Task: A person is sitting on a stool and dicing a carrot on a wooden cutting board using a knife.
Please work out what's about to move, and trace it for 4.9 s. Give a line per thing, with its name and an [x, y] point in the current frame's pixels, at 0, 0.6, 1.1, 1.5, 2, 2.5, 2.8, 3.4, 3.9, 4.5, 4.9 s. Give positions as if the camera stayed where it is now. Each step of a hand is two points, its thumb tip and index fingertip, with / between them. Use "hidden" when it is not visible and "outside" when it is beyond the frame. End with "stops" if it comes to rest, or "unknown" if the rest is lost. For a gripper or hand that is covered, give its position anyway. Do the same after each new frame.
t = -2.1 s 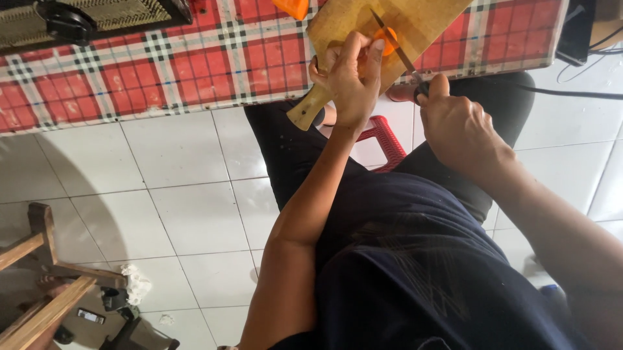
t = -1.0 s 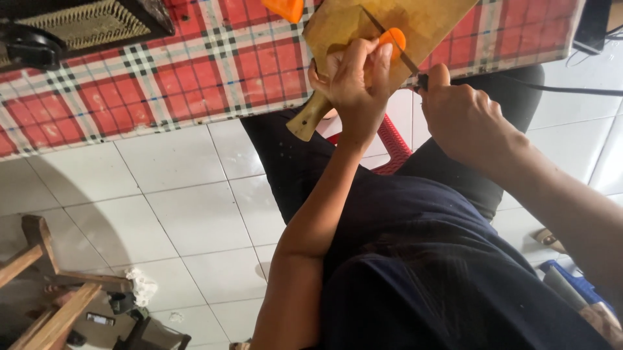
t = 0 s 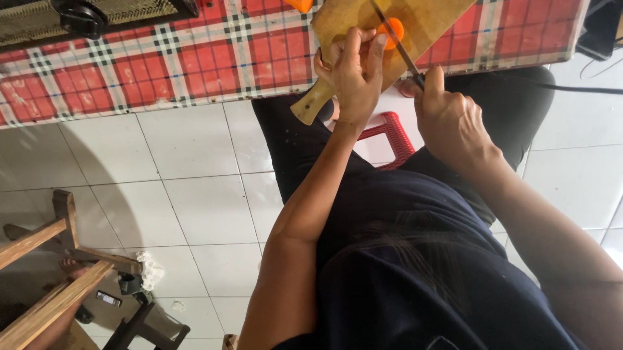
black-handled kitchen knife: [406, 58] [401, 54] [393, 52] [389, 51] [429, 43] [440, 43] [440, 46] [405, 64] [416, 67] [403, 68] [406, 69]
orange carrot piece: [390, 33] [386, 28] [385, 24] [387, 30] outside outside outside [370, 39] [383, 42] stops
left hand: [384, 41]/[379, 46] [379, 35]/[376, 49] [376, 29]/[375, 37] [405, 41]/[386, 15] outside outside outside [377, 57]/[354, 37] [392, 59]/[367, 38] stops
right hand: [409, 91]/[425, 94] [410, 96]/[432, 100] [400, 81]/[419, 84] [395, 80]/[412, 77] [432, 76]/[448, 80] [442, 80]/[449, 85] [444, 82]/[454, 88] [419, 98]/[428, 94] [428, 94]/[434, 92] [416, 103]/[425, 100] [420, 103]/[435, 108]

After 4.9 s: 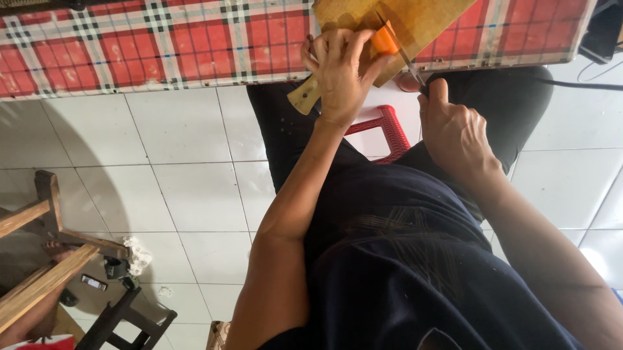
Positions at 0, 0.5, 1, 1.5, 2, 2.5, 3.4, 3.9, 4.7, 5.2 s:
black-handled kitchen knife: [410, 65] [412, 62] [402, 56] [402, 67] [401, 61] [401, 61] [438, 51] [412, 60] [403, 70] [397, 69]
orange carrot piece: [386, 40] [386, 38] [386, 36] [384, 41] [383, 36] [385, 34] [389, 42] [371, 38] [370, 43] [371, 44]
left hand: [394, 56]/[371, 35] [391, 56]/[373, 34] [387, 55]/[373, 38] [389, 58]/[369, 39] [388, 55]/[368, 39] [385, 54]/[369, 40] [416, 45]/[368, 47] [368, 51]/[361, 30] [369, 58]/[362, 43] [370, 59]/[361, 48]
right hand: [422, 101]/[437, 107] [425, 100]/[442, 110] [411, 91]/[425, 95] [408, 96]/[426, 97] [411, 97]/[429, 104] [407, 95]/[426, 104] [439, 92]/[427, 95] [417, 93]/[437, 99] [407, 98]/[428, 100] [406, 100]/[423, 104]

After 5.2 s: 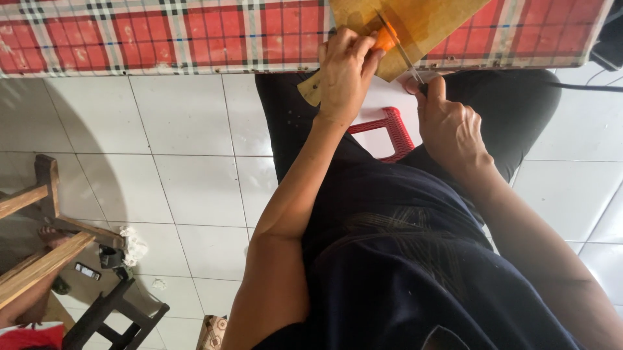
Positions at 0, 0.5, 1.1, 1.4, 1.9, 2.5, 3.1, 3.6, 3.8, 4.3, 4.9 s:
black-handled kitchen knife: [409, 64] [408, 60] [406, 61] [409, 57] [403, 64] [397, 56] [400, 62] [398, 61] [393, 57] [399, 71] [425, 40]
orange carrot piece: [385, 38] [387, 35] [390, 37] [388, 36] [385, 36] [387, 33] [386, 35] [386, 31] [387, 32] [400, 30] [419, 10]
left hand: [383, 52]/[375, 41] [384, 50]/[377, 43] [383, 51]/[380, 42] [383, 51]/[377, 43] [385, 52]/[375, 40] [375, 54]/[369, 51] [379, 53]/[368, 54] [375, 52]/[367, 49] [377, 52]/[367, 50] [378, 12]/outside outside
right hand: [417, 96]/[433, 101] [421, 98]/[430, 92] [409, 90]/[429, 89] [413, 87]/[428, 90] [410, 94]/[430, 101] [406, 88]/[422, 92] [410, 92]/[428, 96] [404, 90]/[425, 93] [410, 89]/[424, 91] [413, 104]/[423, 105] [437, 71]/[453, 73]

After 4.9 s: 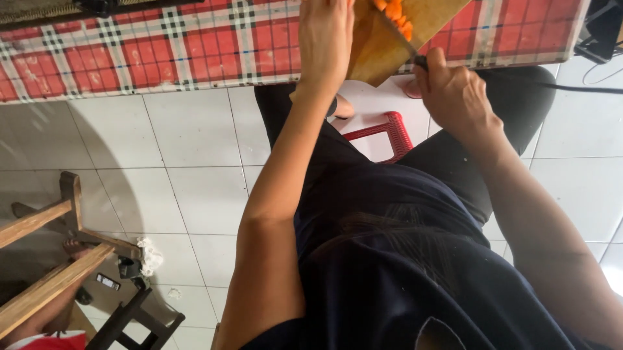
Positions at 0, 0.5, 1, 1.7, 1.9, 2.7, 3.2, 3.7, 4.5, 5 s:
black-handled kitchen knife: [405, 43] [398, 54] [393, 62] [385, 52] [389, 56] [386, 60] [380, 55] [412, 52] [391, 68] [396, 61]
orange carrot piece: hidden [359, 33] [370, 40] [369, 37] [368, 39] [368, 36] [368, 38] [369, 40] [358, 41] [366, 39]
left hand: [344, 3]/outside [367, 49]/[344, 27] [376, 57]/[353, 37] [373, 57]/[353, 35] [373, 57]/[352, 37] [371, 55]/[351, 40] [372, 56]/[351, 37] [385, 35]/[346, 39] [358, 55]/[343, 38] [366, 53]/[353, 41]
right hand: [418, 71]/[435, 72] [411, 81]/[424, 82] [403, 89]/[422, 93] [395, 81]/[412, 82] [393, 82]/[412, 83] [396, 91]/[416, 93] [392, 81]/[407, 80] [422, 93]/[432, 97] [400, 97]/[416, 101] [403, 91]/[423, 99]

